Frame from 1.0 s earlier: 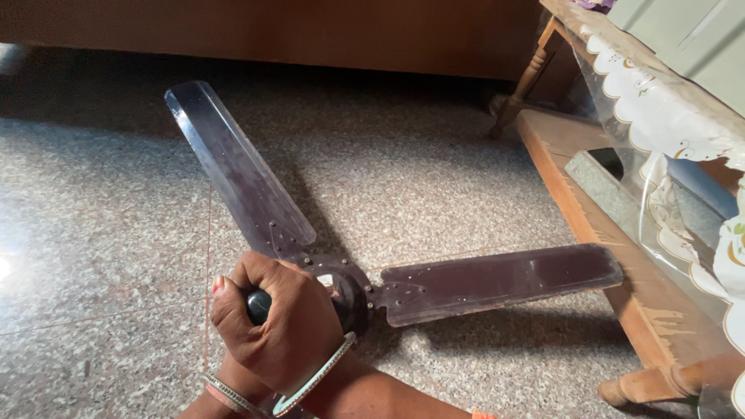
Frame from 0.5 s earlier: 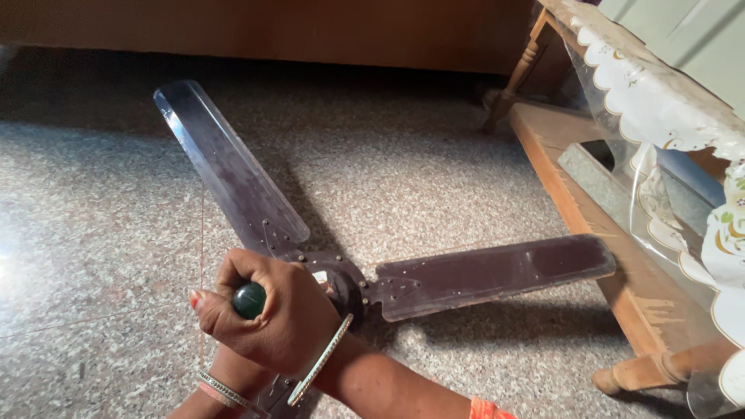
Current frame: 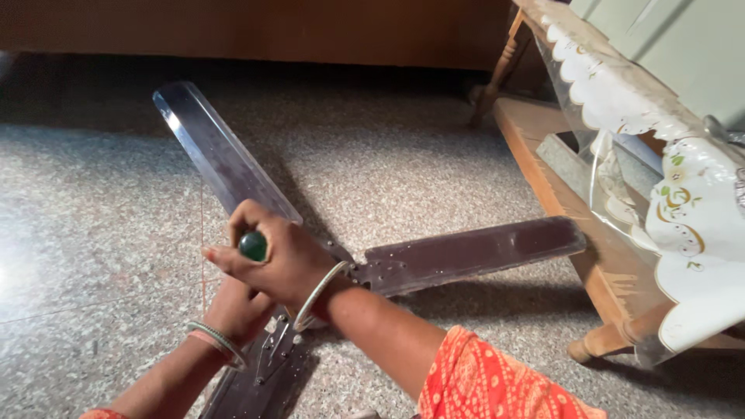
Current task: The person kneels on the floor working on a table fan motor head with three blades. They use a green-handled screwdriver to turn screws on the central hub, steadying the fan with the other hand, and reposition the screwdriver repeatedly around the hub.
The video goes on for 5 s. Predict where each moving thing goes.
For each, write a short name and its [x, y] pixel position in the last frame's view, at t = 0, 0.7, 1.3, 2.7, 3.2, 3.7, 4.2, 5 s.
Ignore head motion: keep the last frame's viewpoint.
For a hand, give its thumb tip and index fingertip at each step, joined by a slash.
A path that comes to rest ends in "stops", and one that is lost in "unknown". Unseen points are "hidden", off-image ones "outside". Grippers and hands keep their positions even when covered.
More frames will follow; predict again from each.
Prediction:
green-handled screwdriver: [255, 249] [257, 270] [248, 237] [251, 249] [248, 248] [249, 251] [241, 260] [237, 267]
left hand: [285, 280]/[282, 266] [277, 292]/[272, 282] [262, 256]/[254, 228] [263, 273]/[251, 249] [266, 270]/[250, 245] [265, 273]/[252, 247] [261, 278]/[247, 257] [267, 281]/[263, 282]
right hand: [211, 257]/[243, 247] [240, 282]/[248, 251] [242, 243]/[234, 211] [238, 261]/[232, 223] [239, 260]/[232, 222] [237, 262]/[228, 223] [234, 277]/[217, 230] [236, 266]/[215, 244]

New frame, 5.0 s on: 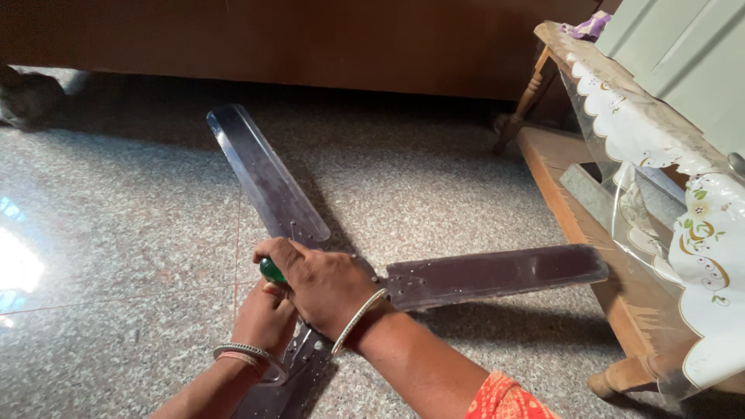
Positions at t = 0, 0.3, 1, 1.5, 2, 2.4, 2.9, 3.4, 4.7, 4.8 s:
dark brown three-blade fan: [332, 293] [332, 293] [332, 293] [332, 296] [332, 298] [329, 296] [336, 299] [336, 297] [337, 271] [338, 272]
green-handled screwdriver: [274, 272] [270, 276] [275, 275] [287, 274] [302, 280] [311, 283] [327, 278] [323, 265] [312, 278] [311, 274]
left hand: [298, 288]/[293, 288] [291, 286]/[288, 292] [295, 288]/[292, 285] [305, 294]/[297, 294] [321, 299]/[314, 302] [308, 294]/[304, 283] [313, 293]/[314, 265] [316, 284]/[313, 266] [300, 264]/[307, 250] [303, 259]/[311, 247]
right hand: [276, 271]/[259, 250] [264, 281]/[251, 248] [263, 282]/[270, 246] [276, 283]/[279, 250] [291, 297]/[296, 259] [300, 295]/[308, 257] [310, 292]/[319, 242] [311, 277]/[324, 248] [318, 272]/[303, 260] [318, 268]/[303, 255]

